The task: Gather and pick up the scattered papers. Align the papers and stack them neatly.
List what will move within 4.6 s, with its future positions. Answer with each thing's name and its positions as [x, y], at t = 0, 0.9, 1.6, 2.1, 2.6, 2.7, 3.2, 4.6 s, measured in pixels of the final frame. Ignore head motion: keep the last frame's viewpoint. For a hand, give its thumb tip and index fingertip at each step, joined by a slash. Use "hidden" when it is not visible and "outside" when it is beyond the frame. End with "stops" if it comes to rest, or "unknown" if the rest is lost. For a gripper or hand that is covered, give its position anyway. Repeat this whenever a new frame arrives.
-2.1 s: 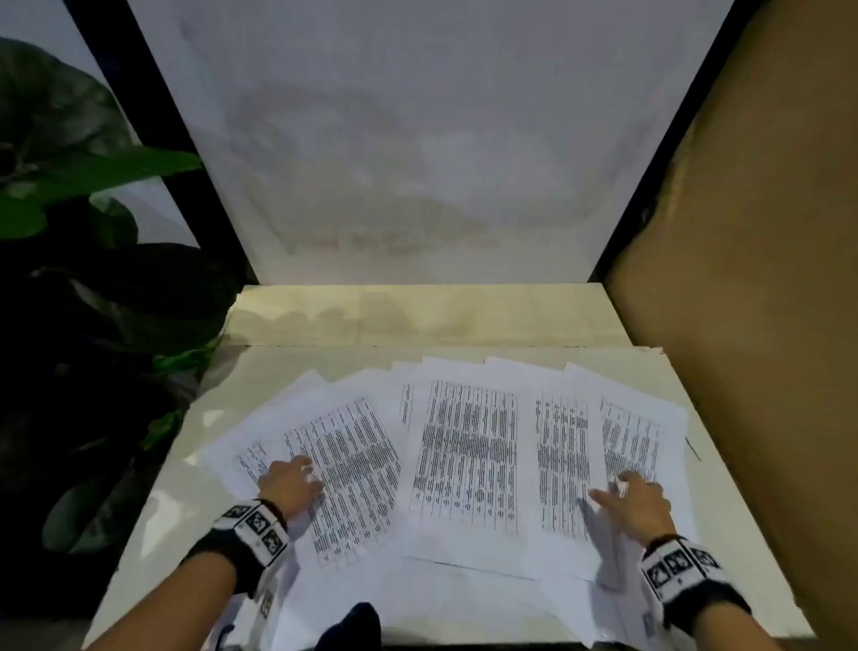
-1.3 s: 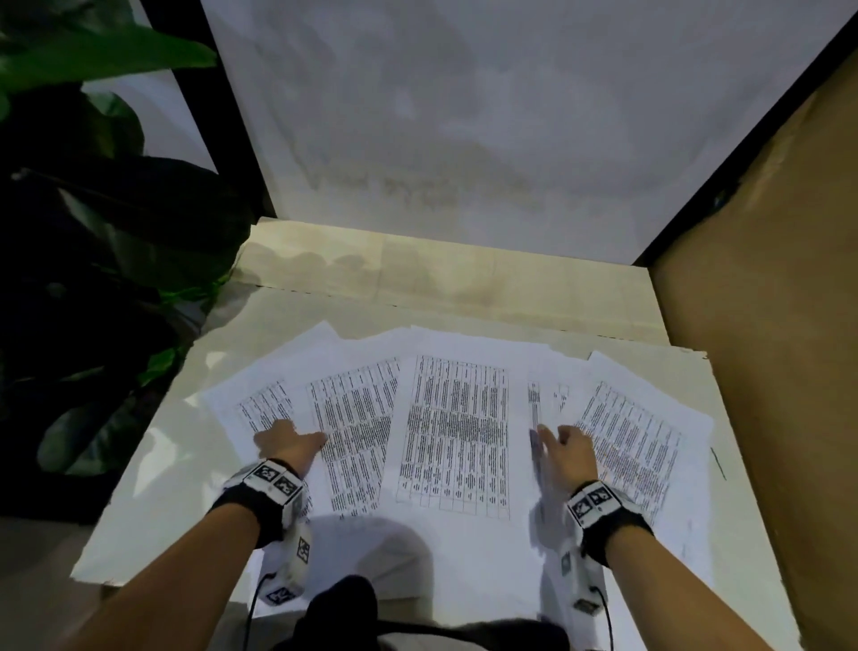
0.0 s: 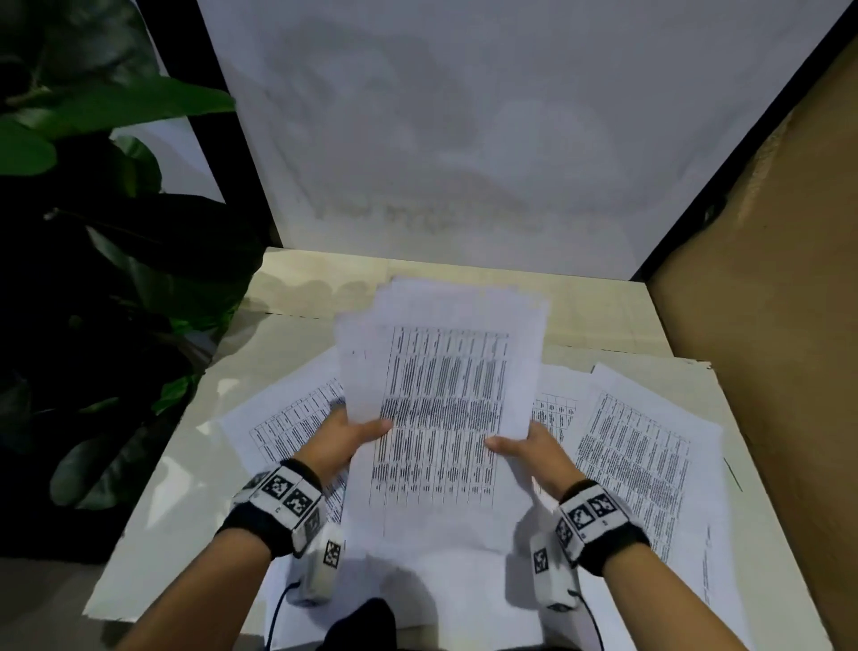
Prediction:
stack of printed papers: [442, 413] [447, 410] [433, 390] [433, 384] [433, 398] [433, 401] [442, 396] [422, 406]
bunch of printed sheets: [641, 463] [641, 463] [641, 463] [641, 463] [641, 463] [641, 463] [657, 507] [820, 358]
left hand: [397, 418]/[383, 406] [408, 408]/[393, 361] [399, 402]/[392, 385] [399, 395]/[391, 403] [399, 403]/[395, 416] [398, 405]/[395, 419] [410, 403]/[406, 421] [395, 400]/[387, 419]
right hand: [480, 440]/[490, 431] [484, 413]/[488, 391] [502, 406]/[510, 383] [638, 524]/[702, 530] [642, 531]/[720, 555] [643, 532]/[728, 553] [663, 546]/[731, 552] outside

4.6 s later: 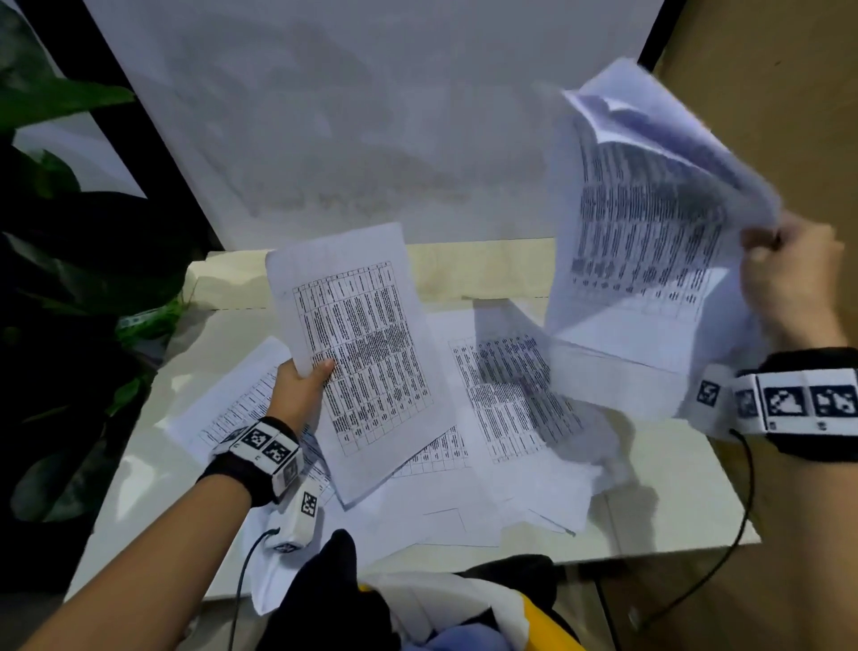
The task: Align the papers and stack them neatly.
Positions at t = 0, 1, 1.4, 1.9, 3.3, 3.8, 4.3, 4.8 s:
stack of printed papers: [362, 360] [404, 283] [398, 350] [395, 339] [355, 341] [351, 346] [358, 352] [341, 361]
bunch of printed sheets: [516, 396] [516, 396] [516, 396] [516, 396] [516, 396] [477, 349] [471, 369] [519, 265]
left hand: [333, 355]/[325, 371] [356, 313]/[343, 320] [349, 328]/[349, 315] [352, 322]/[339, 292] [312, 343]/[312, 349] [310, 346]/[312, 343] [312, 353]/[314, 359] [298, 350]/[293, 364]
right hand: [742, 240]/[728, 221] [458, 313]/[466, 303] [446, 319]/[452, 304] [434, 307]/[441, 294] [543, 413]/[610, 401] [541, 421]/[568, 422] [541, 422]/[554, 415] [589, 313]/[598, 307]

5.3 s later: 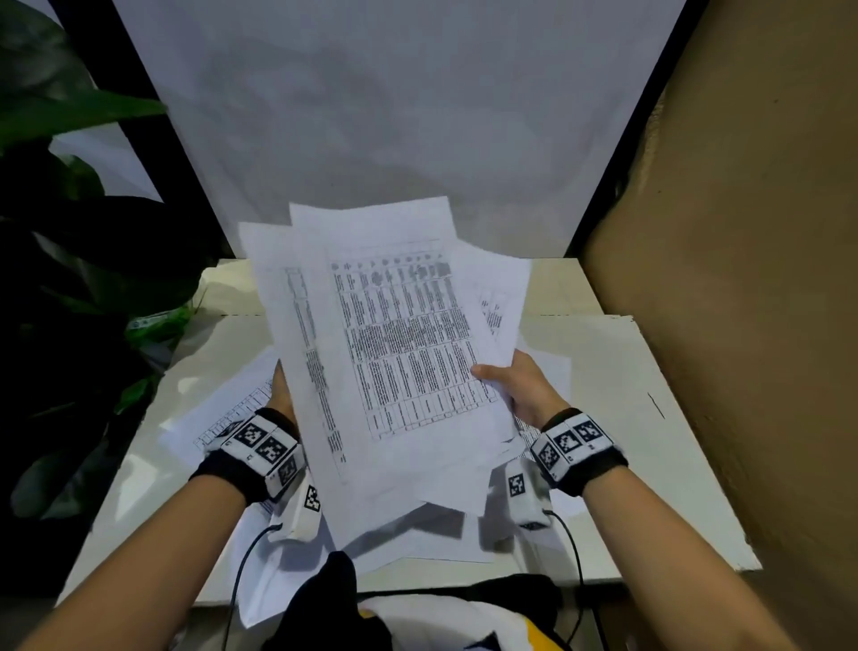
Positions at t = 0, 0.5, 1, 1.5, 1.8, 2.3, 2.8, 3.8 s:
stack of printed papers: [395, 369] [407, 305] [410, 352] [404, 347] [406, 350] [405, 366] [418, 346] [424, 353]
bunch of printed sheets: [228, 416] [228, 416] [228, 416] [228, 416] [228, 416] [228, 416] [228, 416] [299, 415]
left hand: [308, 334]/[323, 361] [345, 341]/[341, 323] [371, 340]/[361, 313] [362, 307]/[358, 285] [352, 320]/[351, 302] [361, 346]/[351, 322] [315, 376]/[310, 365] [295, 448]/[263, 456]
right hand: [472, 373]/[473, 357] [446, 335]/[477, 335] [450, 331]/[454, 313] [463, 260]/[457, 289] [463, 273]/[454, 290] [445, 346]/[447, 319] [453, 348]/[461, 361] [458, 345]/[470, 359]

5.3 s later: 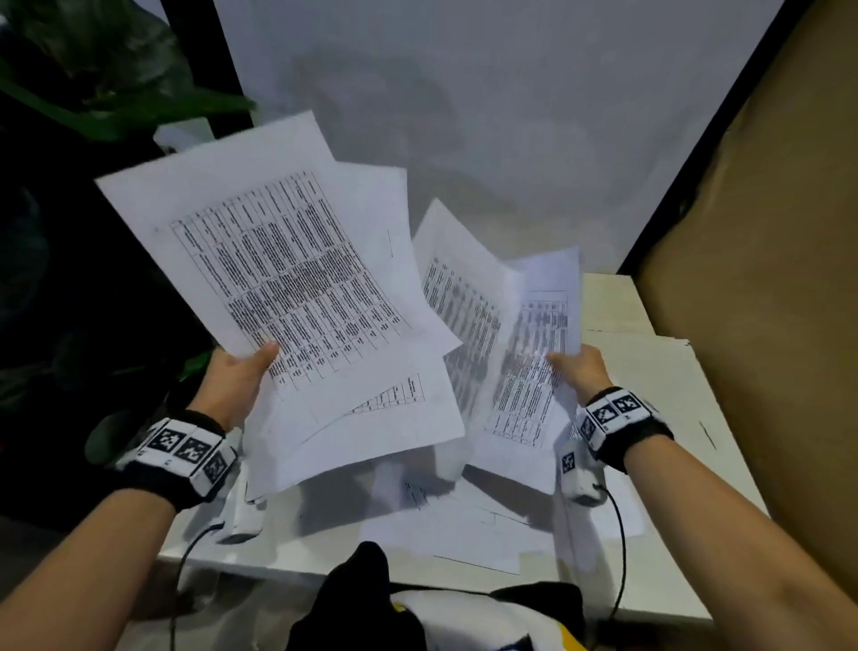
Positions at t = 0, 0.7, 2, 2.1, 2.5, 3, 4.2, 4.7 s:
stack of printed papers: [530, 369] [419, 382] [430, 332] [427, 319] [428, 329] [434, 333] [425, 348] [425, 349]
left hand: [280, 337]/[262, 355] [351, 369]/[357, 352] [394, 334]/[383, 318] [391, 329]/[381, 306] [374, 262]/[385, 271] [340, 246]/[372, 259] [381, 324]/[377, 298] [386, 352]/[381, 332]
right hand: [553, 354]/[561, 351] [514, 375]/[506, 374] [474, 321]/[483, 318] [470, 311]/[481, 301] [524, 235]/[509, 289] [538, 226]/[509, 289] [467, 341]/[472, 319] [458, 346]/[465, 325]

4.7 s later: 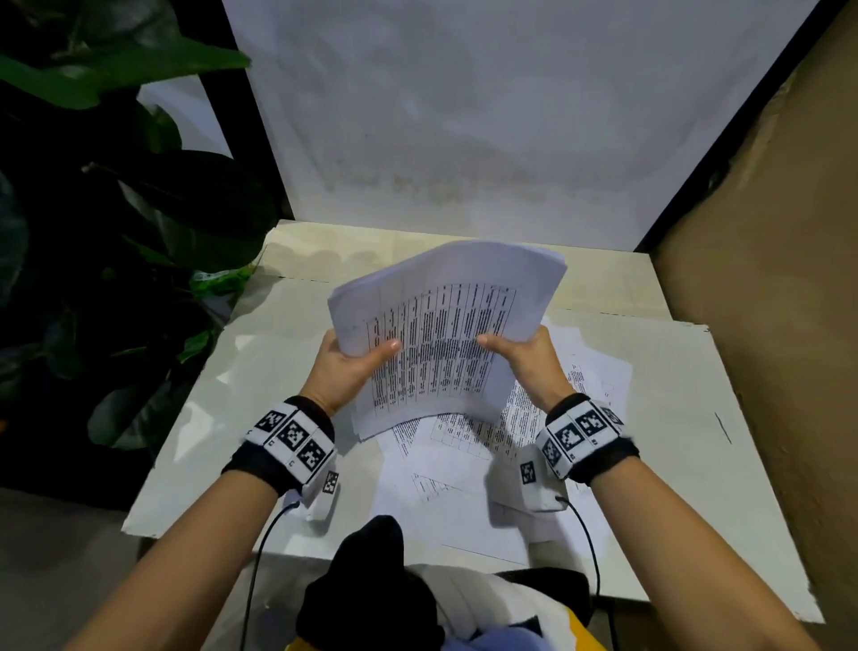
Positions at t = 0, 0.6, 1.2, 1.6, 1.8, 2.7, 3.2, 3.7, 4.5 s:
stack of printed papers: [440, 342] [427, 345] [427, 330] [382, 360] [384, 357] [355, 369] [370, 369] [379, 365] [454, 326]
bunch of printed sheets: [583, 383] [583, 383] [583, 383] [583, 383] [570, 374] [535, 389] [535, 402] [594, 320] hidden
left hand: [398, 346]/[393, 324] [397, 343]/[380, 318] [375, 345]/[378, 355] [343, 359]/[340, 373] [346, 355]/[338, 367] [315, 370]/[308, 384] [331, 366]/[324, 379] [338, 359]/[329, 375] [398, 310]/[390, 302]
right hand: [475, 339]/[482, 317] [463, 340]/[471, 320] [462, 353]/[465, 353] [557, 419]/[632, 406] [542, 417]/[582, 418] [541, 414]/[574, 416] [547, 428]/[581, 428] [637, 332]/[642, 336] [514, 334]/[520, 318]

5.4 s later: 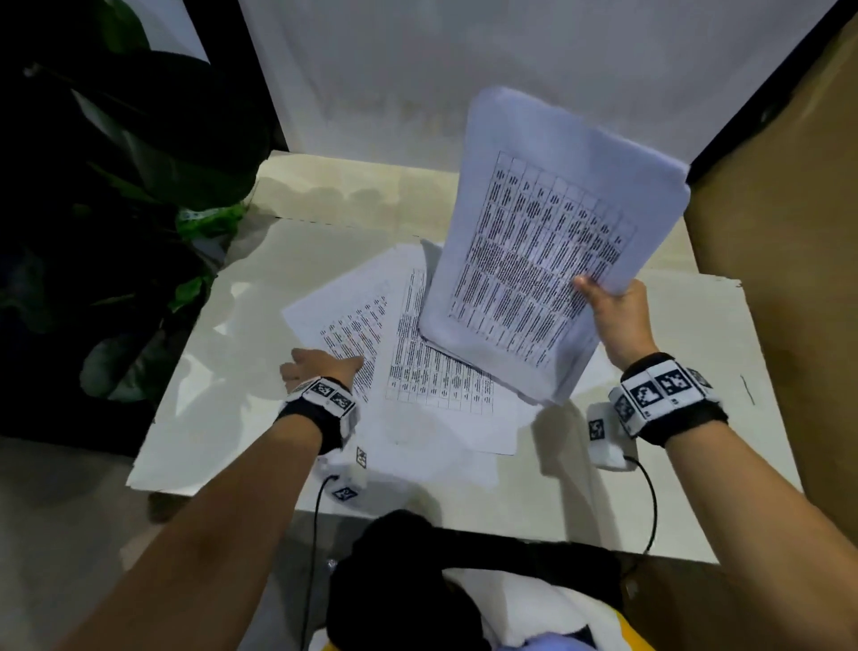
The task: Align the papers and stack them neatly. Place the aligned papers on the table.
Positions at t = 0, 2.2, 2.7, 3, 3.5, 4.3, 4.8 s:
stack of printed papers: [543, 252] [495, 223] [495, 190] [483, 237] [484, 299] [482, 341] [501, 246]
left hand: [363, 359]/[296, 355] [425, 267]/[396, 249] [445, 251]/[427, 228] [443, 245]/[418, 218] [455, 283]/[438, 288] [459, 336]/[449, 325] [447, 264]/[429, 212]
right hand: [571, 278]/[577, 265] [583, 260]/[583, 258] [532, 256]/[543, 229] [542, 261]/[544, 242] [537, 293]/[547, 292] [516, 341]/[532, 325] [549, 279]/[555, 273]

